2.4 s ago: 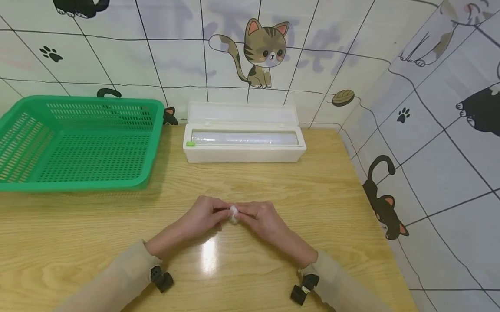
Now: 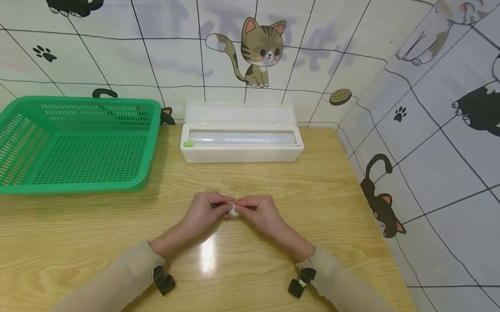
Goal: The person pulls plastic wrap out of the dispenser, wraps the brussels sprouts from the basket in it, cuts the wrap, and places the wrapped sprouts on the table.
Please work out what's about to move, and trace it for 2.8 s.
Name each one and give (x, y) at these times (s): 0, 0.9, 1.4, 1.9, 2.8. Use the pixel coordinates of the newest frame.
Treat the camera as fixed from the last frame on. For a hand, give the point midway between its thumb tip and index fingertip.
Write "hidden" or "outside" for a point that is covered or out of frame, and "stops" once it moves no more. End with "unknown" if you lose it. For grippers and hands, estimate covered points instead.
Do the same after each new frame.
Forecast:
plastic-wrapped brussels sprout: (233, 211) (233, 202) (226, 198) (225, 195) (223, 198)
left hand: (237, 206) (236, 202) (226, 196) (227, 198) (220, 200)
right hand: (236, 208) (237, 203) (229, 199) stops

